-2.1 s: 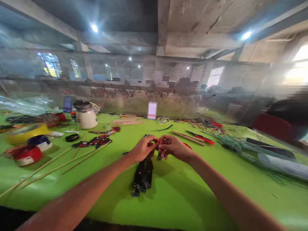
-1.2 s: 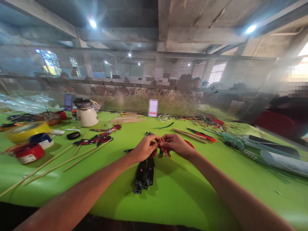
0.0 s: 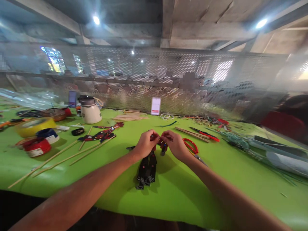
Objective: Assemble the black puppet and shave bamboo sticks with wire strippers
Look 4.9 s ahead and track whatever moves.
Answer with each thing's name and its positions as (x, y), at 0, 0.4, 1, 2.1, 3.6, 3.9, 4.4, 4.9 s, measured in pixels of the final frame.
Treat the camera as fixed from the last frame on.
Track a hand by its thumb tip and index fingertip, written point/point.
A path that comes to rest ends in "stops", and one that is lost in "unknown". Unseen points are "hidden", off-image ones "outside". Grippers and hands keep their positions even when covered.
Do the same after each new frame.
left hand: (162, 137)/(158, 139) (162, 138)/(158, 139) (162, 139)/(159, 141) (162, 141)/(160, 141) stops
right hand: (159, 137)/(162, 138) (159, 136)/(161, 139) (160, 139)/(163, 140) (162, 140)/(161, 142) (159, 145)/(160, 144) (162, 144)/(162, 143) (160, 144)/(162, 145) (161, 143)/(164, 143)

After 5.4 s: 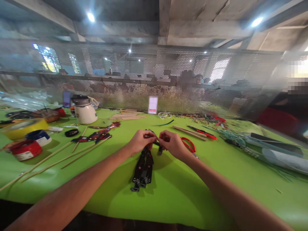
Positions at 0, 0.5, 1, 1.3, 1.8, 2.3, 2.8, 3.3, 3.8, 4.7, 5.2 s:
left hand: (160, 139)/(157, 140) (158, 135)/(156, 137) (158, 139)/(158, 139) (158, 138)/(158, 138) (159, 140)/(157, 141) (157, 138)/(157, 141) (158, 140)/(158, 142) (162, 143)/(161, 145) (158, 139)/(158, 141) (161, 142)/(163, 139) (160, 144)/(163, 142)
right hand: (157, 140)/(160, 141) (158, 136)/(158, 137) (159, 140)/(157, 140) (158, 139)/(157, 136) (159, 138)/(161, 137) (160, 138)/(161, 138) (161, 139)/(166, 141) (164, 143)/(168, 143) (159, 137)/(161, 137) (163, 140)/(163, 137) (162, 145)/(158, 136)

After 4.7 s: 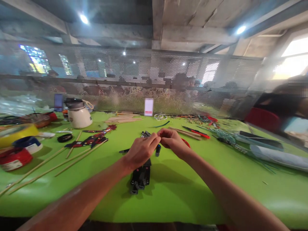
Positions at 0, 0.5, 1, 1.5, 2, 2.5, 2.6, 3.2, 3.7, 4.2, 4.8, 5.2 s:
left hand: (157, 143)/(159, 141) (157, 145)/(160, 143) (155, 135)/(153, 137) stops
right hand: (160, 141)/(159, 138) (158, 146)/(155, 138) (154, 141)/(153, 140) (154, 139)/(155, 138) (153, 140)/(156, 141) (154, 142)/(157, 142) (154, 141)/(157, 142) (156, 141)/(154, 139) (155, 138)/(153, 137) (156, 137)/(154, 135) (156, 138)/(155, 135) (155, 139)/(157, 138)

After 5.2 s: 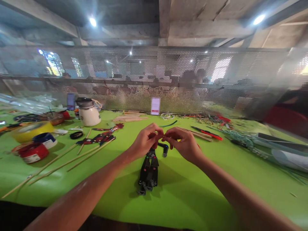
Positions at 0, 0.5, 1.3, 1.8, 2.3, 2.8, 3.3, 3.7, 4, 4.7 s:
left hand: (164, 135)/(163, 137) (164, 135)/(163, 137) (163, 136)/(166, 135) (164, 136)/(166, 136) (164, 135)/(166, 137) (164, 137)/(162, 137) (164, 137)/(162, 138) (156, 131)/(156, 133) (152, 130)/(149, 135) (148, 139)/(144, 138)
right hand: (164, 139)/(165, 138) (164, 138)/(166, 137) (164, 136)/(163, 135) (164, 136)/(162, 135) (164, 136)/(161, 136) (162, 138)/(164, 138) (163, 139)/(162, 139) (167, 137)/(167, 136) (170, 137)/(169, 136) (164, 148)/(160, 146)

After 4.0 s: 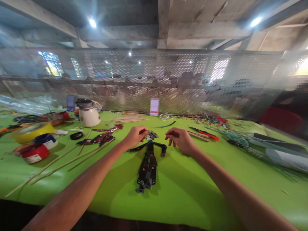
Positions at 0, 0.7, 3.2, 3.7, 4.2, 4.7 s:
black jointed puppet: (148, 166) (149, 166) (146, 152) stops
left hand: (150, 131)/(148, 135) (146, 139)/(143, 139) (130, 131)/(129, 131) (124, 117)/(122, 115) (129, 115)/(128, 113) (128, 118)/(128, 119)
right hand: (168, 137)/(167, 136) (162, 148)/(158, 146) (196, 133)/(195, 134) (199, 130)/(196, 128) (201, 130)/(198, 129) (196, 128)/(193, 125)

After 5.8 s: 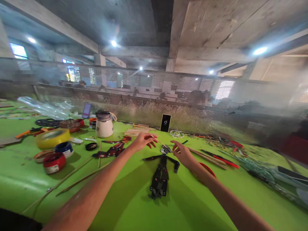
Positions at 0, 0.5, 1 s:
left hand: (157, 139)/(157, 139) (155, 137)/(156, 138) (151, 145)/(149, 145)
right hand: (174, 151)/(170, 142) (171, 152)/(172, 154) (178, 148)/(175, 146)

